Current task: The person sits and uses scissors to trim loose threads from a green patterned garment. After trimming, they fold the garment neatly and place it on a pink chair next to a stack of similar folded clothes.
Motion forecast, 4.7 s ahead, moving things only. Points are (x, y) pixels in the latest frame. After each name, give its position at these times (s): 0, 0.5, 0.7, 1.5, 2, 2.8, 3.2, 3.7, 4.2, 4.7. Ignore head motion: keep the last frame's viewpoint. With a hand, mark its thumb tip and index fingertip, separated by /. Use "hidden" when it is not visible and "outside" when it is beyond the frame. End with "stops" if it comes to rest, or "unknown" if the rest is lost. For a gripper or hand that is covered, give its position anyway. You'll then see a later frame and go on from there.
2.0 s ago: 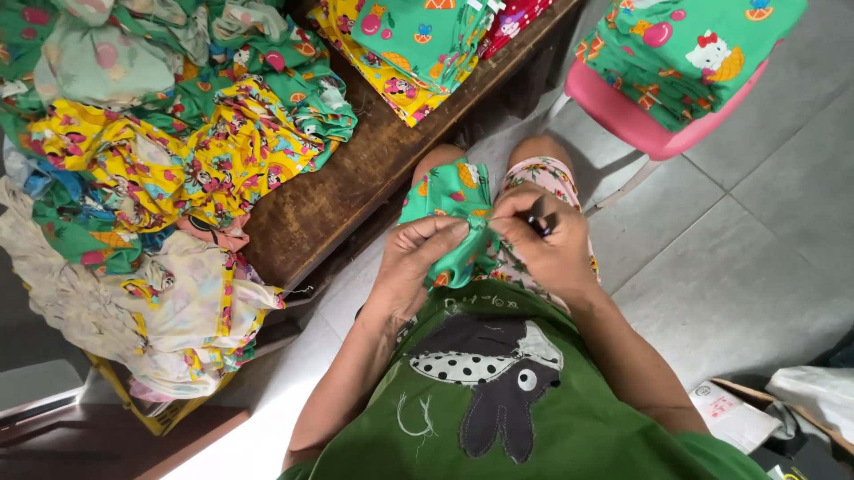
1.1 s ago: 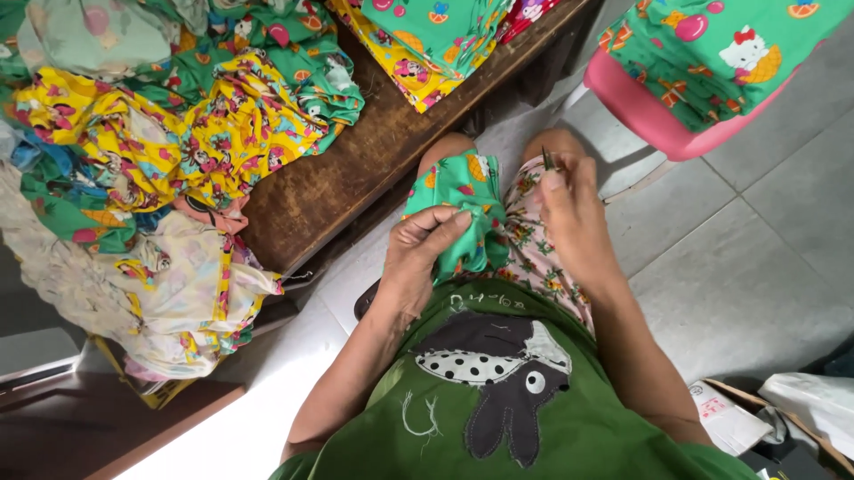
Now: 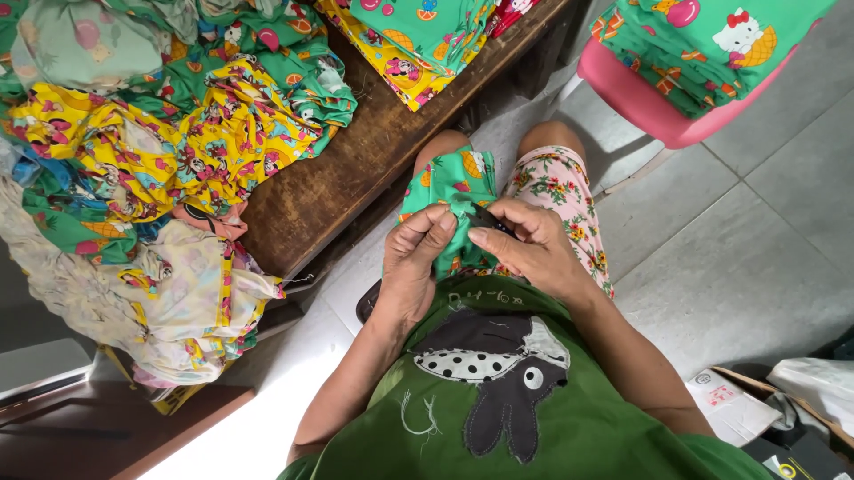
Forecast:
green Hello Kitty print shirt: (454, 200) (455, 201) (455, 201) (459, 207) (459, 206) (454, 206) (435, 204) (432, 217) (433, 213) (439, 211)
dark thread snips: (491, 221) (495, 224) (495, 226) (503, 228) (502, 227) (498, 231) (506, 219) (515, 211) (521, 226) (511, 228)
left hand: (446, 215)/(451, 219) (456, 212)/(459, 226) (458, 211)/(463, 230) (449, 217)/(458, 224) (451, 219)/(461, 221) (445, 222)/(454, 213) (457, 233)/(477, 207) (449, 220)/(464, 208) (452, 222)/(458, 233) (467, 230)/(470, 233)
right hand: (474, 234)/(478, 236) (474, 233)/(481, 239) (479, 233)/(484, 241) (482, 238)/(488, 239) (483, 235)/(489, 242) (479, 239)/(482, 240) (471, 243)/(484, 210) (487, 232)/(484, 218) (471, 237)/(472, 215) (464, 248)/(478, 239)

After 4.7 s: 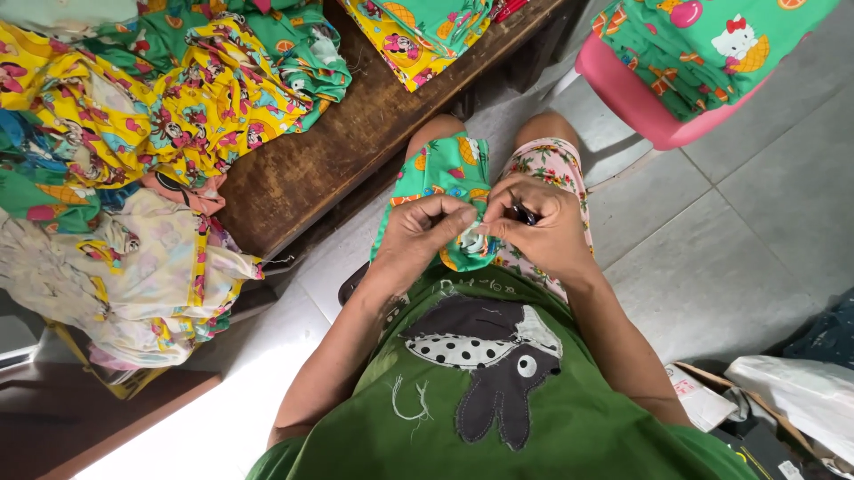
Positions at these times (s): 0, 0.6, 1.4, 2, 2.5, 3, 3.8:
green Hello Kitty print shirt: (447, 189) (451, 185) (489, 163) (486, 131) (456, 194) (469, 187) (461, 171)
dark thread snips: (522, 211) (530, 213) (701, 96) (658, 199) (632, 263) (682, 225) (434, 243)
left hand: (476, 211)/(478, 215) (461, 194)/(465, 195) (370, 201)/(400, 165) (310, 125)/(317, 100) (406, 175)/(412, 174) (413, 154)/(415, 152) (403, 178)/(403, 186)
right hand: (471, 229)/(486, 221) (480, 233)/(497, 212) (638, 92)/(683, 50) unknown

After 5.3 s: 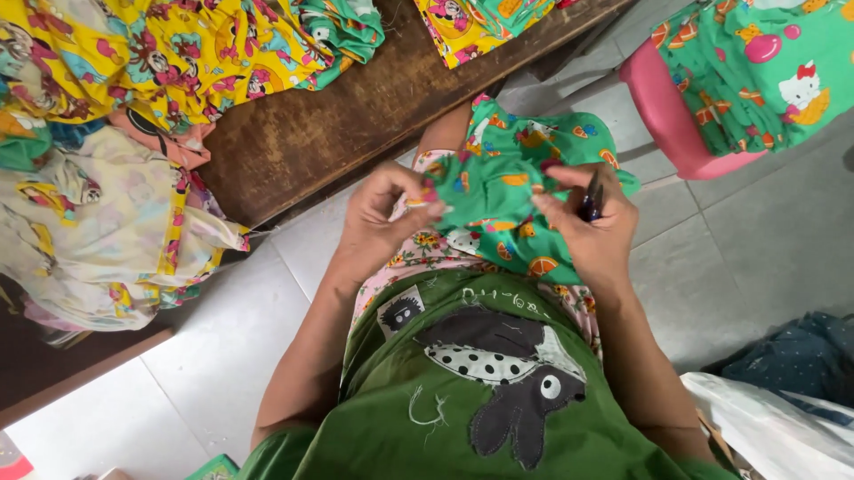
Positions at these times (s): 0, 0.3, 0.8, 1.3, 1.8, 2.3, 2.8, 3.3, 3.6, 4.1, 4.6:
green Hello Kitty print shirt: (520, 187) (548, 175) (548, 214) (536, 216) (542, 209) (554, 192) (565, 186) (558, 179) (569, 179) (568, 192) (582, 174)
dark thread snips: (592, 197) (561, 214) (644, 181) (639, 203) (594, 197) (559, 191) (533, 227) (588, 201) (580, 205) (682, 182) (586, 231)
left hand: (448, 210)/(428, 198) (502, 219)/(496, 203) (508, 267)/(521, 267) (467, 235)/(457, 220) (470, 215)/(480, 207) (480, 210)/(488, 201) (521, 171)/(512, 183) (524, 176)/(523, 183) (525, 193)/(529, 200) (510, 196)/(502, 197) (529, 208)/(512, 201)
right hand: (530, 200)/(548, 174) (502, 218)/(516, 213) (571, 160)/(583, 166) (575, 207)/(591, 205) (552, 183)/(552, 185) (520, 206)/(542, 194) (506, 224)/(516, 221) (540, 200)/(555, 185) (534, 199)/(546, 194) (638, 162)/(649, 171) (537, 214)/(545, 205)

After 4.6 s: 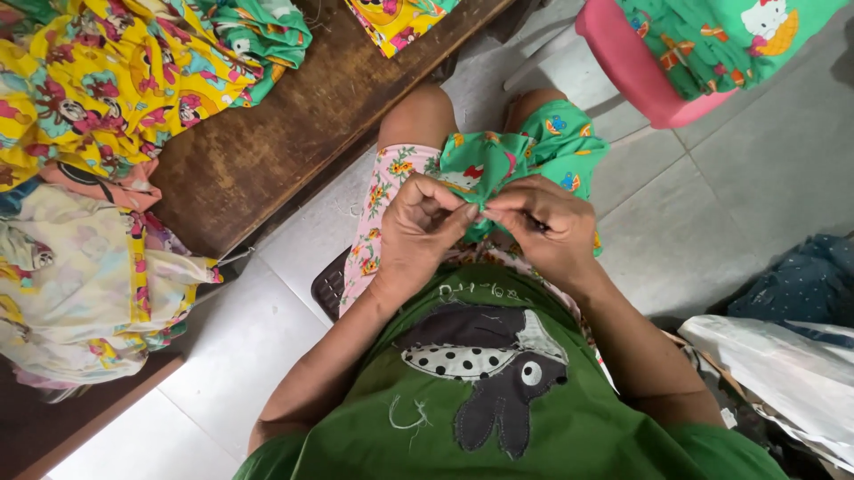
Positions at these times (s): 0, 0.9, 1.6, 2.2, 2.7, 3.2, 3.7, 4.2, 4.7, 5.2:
green Hello Kitty print shirt: (523, 163) (519, 170) (520, 170) (514, 178) (506, 176) (507, 175) (510, 176) (512, 177) (514, 177) (522, 184)
dark thread snips: (536, 223) (493, 214) (501, 196) (512, 198) (537, 190) (555, 215) (533, 221) (501, 226) (499, 224) (475, 138)
left hand: (474, 208)/(455, 202) (459, 206)/(450, 181) (459, 208)/(451, 185) (452, 209)/(453, 199) (445, 210)/(456, 215) (450, 211)/(463, 217) (459, 213)/(471, 219) (453, 212)/(465, 217) (457, 211)/(469, 216) (443, 240)/(455, 221)
right hand: (484, 211)/(489, 202) (470, 219)/(475, 236) (481, 213)/(478, 223) (474, 228)/(482, 213) (498, 206)/(501, 197) (495, 211)/(505, 195) (479, 222)/(484, 215) (481, 246)/(484, 242) (485, 239)/(490, 247) (452, 150)/(440, 131)

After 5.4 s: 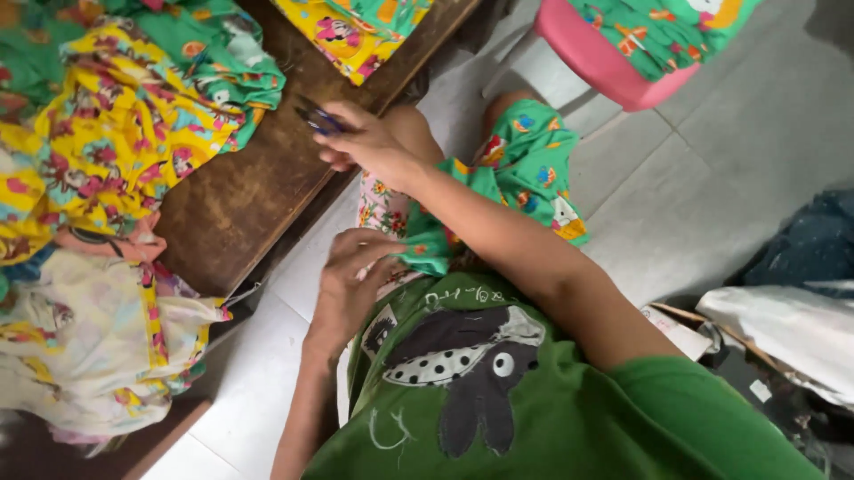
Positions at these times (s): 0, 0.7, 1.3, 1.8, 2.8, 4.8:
green Hello Kitty print shirt: (510, 180) (343, 195) (419, 227) (417, 224) (361, 273) (331, 246)
dark thread snips: (318, 119) (296, 109) stops
left hand: (392, 258)/(403, 244) (11, 201)/(55, 181) (301, 360)/(333, 329) (319, 292)/(311, 291) (297, 295)/(298, 292) (262, 303)/(228, 296)
right hand: (332, 140)/(327, 109) (528, 171)/(545, 174) (549, 217)/(540, 204) (455, 130)/(479, 89) (403, 146)/(402, 151) unknown

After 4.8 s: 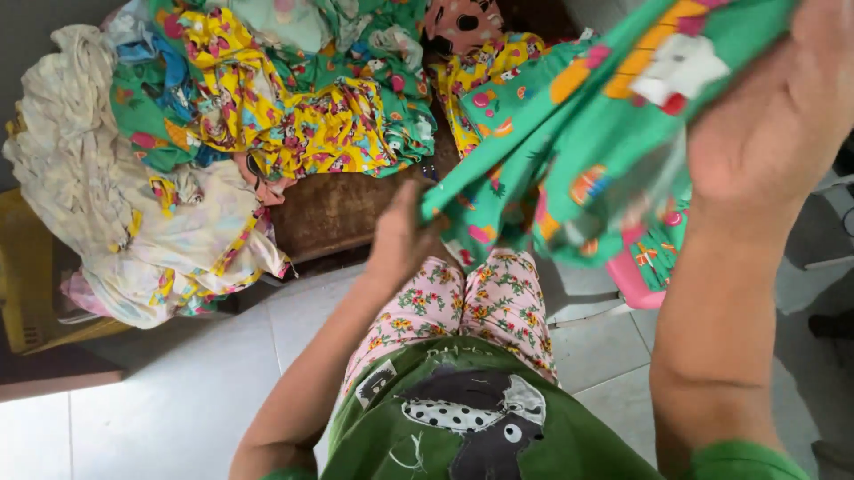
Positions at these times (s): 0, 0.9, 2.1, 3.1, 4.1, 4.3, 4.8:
green Hello Kitty print shirt: (600, 140) (448, 170) (443, 243) (458, 253) (464, 244) stops
green fruit print shorts: (520, 91) (520, 91) (520, 91) (520, 91) (520, 91) outside (557, 1)
left hand: (432, 215)/(432, 196) (278, 130)/(281, 99) (348, 280)/(351, 286) (359, 297)/(362, 293) (462, 247)/(453, 221) stops
right hand: outside (712, 183)/(730, 175) (541, 324)/(540, 314) (579, 332)/(575, 329) (509, 152)/(529, 136) (502, 147)/(508, 139) (610, 82)/(614, 85)

